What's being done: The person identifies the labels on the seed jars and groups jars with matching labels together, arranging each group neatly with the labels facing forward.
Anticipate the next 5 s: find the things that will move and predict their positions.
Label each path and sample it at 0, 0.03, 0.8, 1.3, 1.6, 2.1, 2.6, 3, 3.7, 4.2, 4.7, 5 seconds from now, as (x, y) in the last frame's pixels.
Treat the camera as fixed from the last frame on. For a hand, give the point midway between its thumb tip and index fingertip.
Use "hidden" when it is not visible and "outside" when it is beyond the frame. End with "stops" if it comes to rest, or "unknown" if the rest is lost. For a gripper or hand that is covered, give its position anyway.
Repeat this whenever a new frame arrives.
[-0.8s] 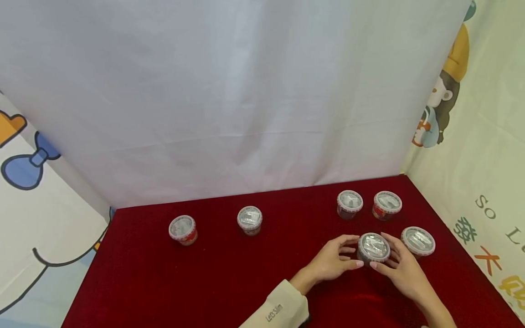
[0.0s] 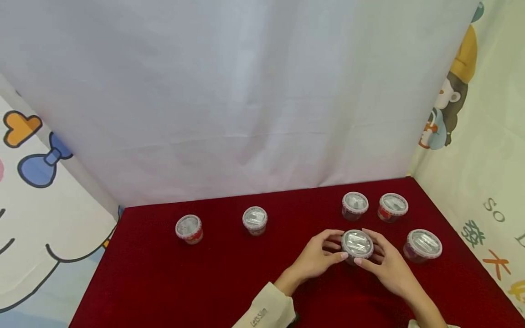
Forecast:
seed jar with green label: (357, 246) (356, 246) (329, 247) (313, 241) (308, 240) (302, 240) (300, 237) (299, 237) (295, 235) (292, 236) stops
left hand: (338, 240) (337, 240) (316, 234) (302, 227) (297, 226) (291, 225) (289, 225) (288, 225) (285, 223) stops
right hand: (350, 240) (348, 239) (323, 235) (312, 228) (306, 225) (302, 223) (300, 224) (298, 224) (297, 222) stops

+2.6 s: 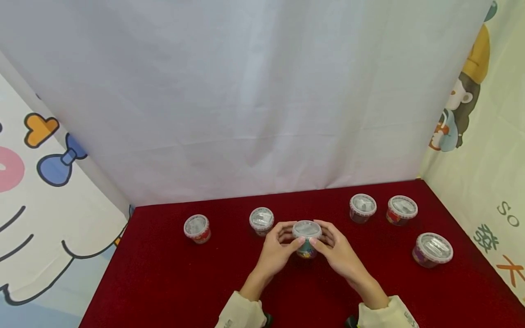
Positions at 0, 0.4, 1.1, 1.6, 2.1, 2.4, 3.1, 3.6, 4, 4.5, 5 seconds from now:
seed jar with green label: (307, 238) (305, 239) (303, 238) (301, 239) (299, 240) (300, 242) (300, 242) (301, 240) (300, 235) (299, 225) (295, 221)
left hand: (295, 226) (294, 226) (291, 224) (290, 225) (289, 226) (289, 227) (290, 227) (290, 226) (289, 222) (287, 217) (283, 215)
right hand: (306, 226) (305, 225) (304, 223) (302, 223) (301, 224) (301, 224) (300, 226) (301, 224) (300, 220) (298, 215) (294, 212)

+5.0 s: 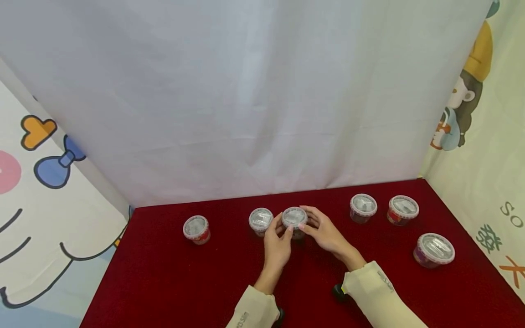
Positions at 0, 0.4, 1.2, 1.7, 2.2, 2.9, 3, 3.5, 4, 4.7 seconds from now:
left hand: (282, 216) (280, 216) (279, 222) (288, 232) (310, 232) (321, 225) (321, 224) (326, 220) (331, 215) (339, 210)
right hand: (294, 212) (292, 211) (293, 212) (310, 214) (331, 216) (354, 219) (356, 219) (362, 220) (362, 217) (362, 213)

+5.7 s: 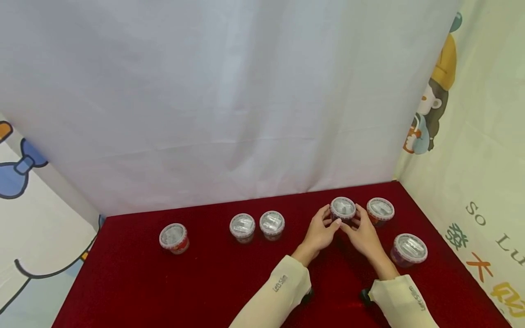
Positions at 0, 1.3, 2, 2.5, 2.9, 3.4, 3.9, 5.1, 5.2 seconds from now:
seed jar with purple label: (343, 210) (334, 224) (318, 235) (304, 245) (296, 248) (286, 254) (277, 260) (267, 265) (266, 267)
left hand: (328, 209) (318, 215) (307, 224) (295, 229) (286, 232) (277, 237) (267, 241) (258, 247) (258, 247)
right hand: (340, 211) (329, 216) (317, 223) (304, 228) (295, 231) (286, 236) (277, 240) (266, 245) (266, 245)

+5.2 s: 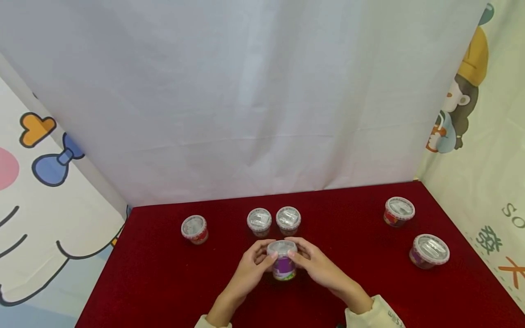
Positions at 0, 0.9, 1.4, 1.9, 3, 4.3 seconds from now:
seed jar with purple label: (282, 260) (277, 260) (275, 262) (273, 263) (263, 266) (261, 269)
left hand: (274, 241) (269, 245) (267, 246) (264, 246) (255, 256) (258, 250)
right hand: (282, 239) (277, 242) (274, 243) (272, 244) (263, 256) (284, 247)

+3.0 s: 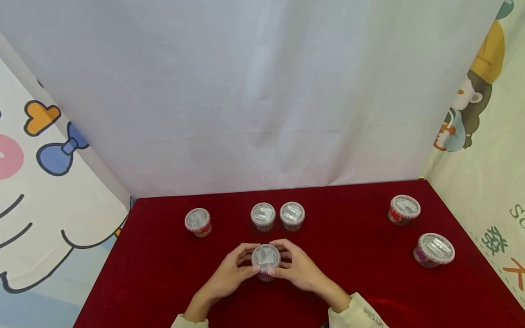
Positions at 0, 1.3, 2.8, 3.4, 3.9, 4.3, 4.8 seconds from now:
left hand: (258, 251) (261, 245) (319, 245) (332, 248) (340, 249) (346, 251) (353, 251)
right hand: (266, 251) (288, 242) (345, 230) (359, 232) (373, 233) (385, 232) (405, 233)

